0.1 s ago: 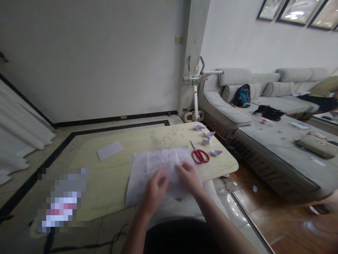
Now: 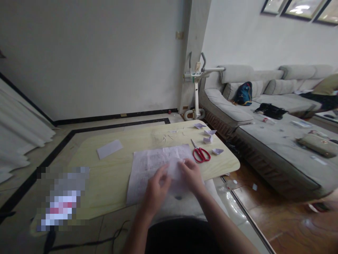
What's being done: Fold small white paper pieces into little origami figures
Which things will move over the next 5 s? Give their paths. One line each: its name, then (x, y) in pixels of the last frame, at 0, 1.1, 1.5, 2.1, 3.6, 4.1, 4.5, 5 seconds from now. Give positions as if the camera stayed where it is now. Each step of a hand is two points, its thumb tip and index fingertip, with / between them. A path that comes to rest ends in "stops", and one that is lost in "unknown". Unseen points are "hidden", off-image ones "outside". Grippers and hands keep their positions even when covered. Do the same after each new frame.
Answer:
small white paper piece: (174, 171) (176, 177) (175, 188) (177, 198) (175, 208) (175, 216) (168, 214) (170, 213)
left hand: (169, 176)/(169, 166) (174, 180)/(172, 170) (168, 182)/(171, 176) (170, 189)/(172, 198) (169, 192)/(166, 207) (168, 197)/(164, 208) (160, 193)/(159, 208) (163, 195)/(160, 211)
right hand: (179, 161)/(182, 169) (179, 169)/(179, 176) (176, 183)/(180, 193) (174, 194)/(183, 205) (177, 189)/(185, 202) (176, 193)/(185, 207) (174, 193)/(180, 207) (176, 191)/(181, 203)

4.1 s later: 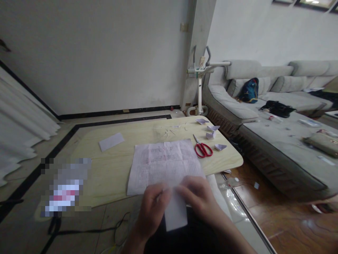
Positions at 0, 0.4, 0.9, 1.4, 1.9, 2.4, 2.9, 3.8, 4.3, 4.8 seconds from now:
small white paper piece: (175, 207) (169, 206) (170, 204) (172, 205) (177, 193) (179, 182) (177, 181) (175, 186) (174, 181) (173, 180)
left hand: (168, 189)/(165, 200) (161, 185)/(160, 199) (164, 187)/(160, 202) (165, 187)/(163, 200) (172, 185)/(166, 199) (172, 184)/(171, 175) (169, 183)/(169, 174) (167, 182)/(164, 199) (164, 180)/(163, 197) (164, 179)/(162, 196)
right hand: (177, 185)/(185, 199) (175, 185)/(180, 199) (177, 183)/(181, 195) (178, 185)/(186, 198) (180, 182)/(186, 194) (184, 174)/(187, 189) (180, 178)/(183, 191) (183, 177)/(182, 200) (172, 185)/(175, 202) (171, 186)/(175, 202)

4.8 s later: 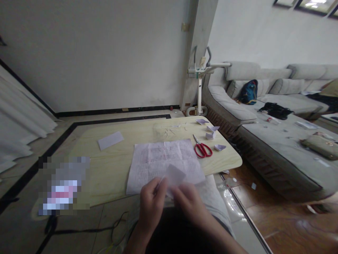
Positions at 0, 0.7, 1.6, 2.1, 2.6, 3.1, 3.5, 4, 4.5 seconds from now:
small white paper piece: (173, 179) (170, 176) (179, 185) (178, 180) (178, 193) (180, 203) (181, 186) (176, 194) (175, 195)
left hand: (164, 179)/(162, 195) (164, 178)/(162, 194) (174, 183)/(170, 199) (164, 176)/(169, 193) (171, 183)/(167, 196) (172, 188)/(167, 205) (180, 194)/(180, 203) (167, 185)/(168, 195) (164, 184)/(168, 188)
right hand: (170, 185)/(174, 201) (173, 183)/(177, 199) (187, 174)/(189, 189) (181, 181)/(181, 187) (182, 179)/(188, 193) (181, 185)/(192, 197) (188, 174)/(192, 188) (179, 188)/(179, 203) (178, 193)/(180, 206)

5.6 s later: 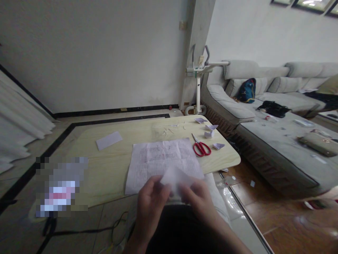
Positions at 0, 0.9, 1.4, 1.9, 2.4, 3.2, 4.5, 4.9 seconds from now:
small white paper piece: (176, 180) (175, 186) (178, 183) (178, 183) (177, 188) (177, 189) (176, 192) (177, 195)
left hand: (170, 183)/(169, 181) (168, 183)/(169, 186) (165, 175)/(175, 187) (176, 184)/(176, 183) (172, 183)/(175, 187) (172, 183)/(175, 189) stops
right hand: (178, 182)/(180, 197) (178, 182)/(182, 187) (187, 184)/(181, 182) (183, 182)/(179, 173) (177, 184)/(178, 187) (179, 183)/(178, 188) (179, 185)/(180, 192) (181, 184)/(183, 192)

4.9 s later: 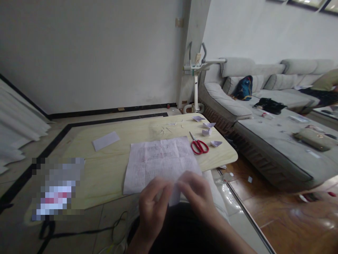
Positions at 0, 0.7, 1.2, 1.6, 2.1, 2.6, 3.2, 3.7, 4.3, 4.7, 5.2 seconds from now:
small white paper piece: (175, 193) (178, 191) (177, 196) (177, 195) (173, 194) (174, 191) (169, 186) (160, 183) (176, 180) (175, 184) (174, 181)
left hand: (170, 184)/(174, 189) (175, 183)/(175, 190) (171, 185)/(173, 193) (172, 185)/(173, 190) (169, 181)/(168, 192) (167, 180)/(165, 196) (162, 178)/(162, 192) (155, 174)/(154, 189) (172, 181)/(172, 192) (168, 178)/(168, 184) (170, 178)/(169, 181)
right hand: (178, 182)/(180, 190) (182, 181)/(181, 188) (178, 183)/(178, 188) (179, 182)/(184, 192) (176, 183)/(182, 195) (174, 181)/(181, 195) (173, 182)/(180, 192) (178, 180)/(178, 190) (178, 177)/(184, 183) (176, 184)/(179, 191) (177, 180)/(178, 193)

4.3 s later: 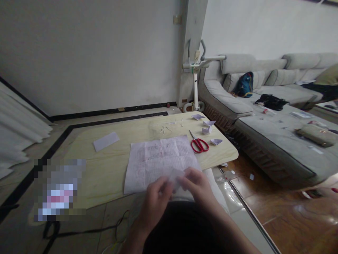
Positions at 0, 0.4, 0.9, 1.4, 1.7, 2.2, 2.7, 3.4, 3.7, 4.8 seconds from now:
left hand: (172, 180)/(172, 191) (168, 178)/(168, 183) (170, 178)/(169, 180) (169, 179)/(171, 184) (169, 179)/(172, 184) (167, 178)/(171, 184) (166, 177)/(168, 182) (165, 175)/(165, 179) (161, 176)/(161, 179) (170, 181)/(169, 175)
right hand: (178, 176)/(184, 182) (175, 183)/(179, 190) (176, 179)/(178, 192) (177, 180)/(183, 190) (175, 184)/(181, 193) (174, 183)/(181, 193) (175, 182)/(182, 193) (169, 188)/(175, 195) (169, 186)/(177, 200) (176, 177)/(179, 181)

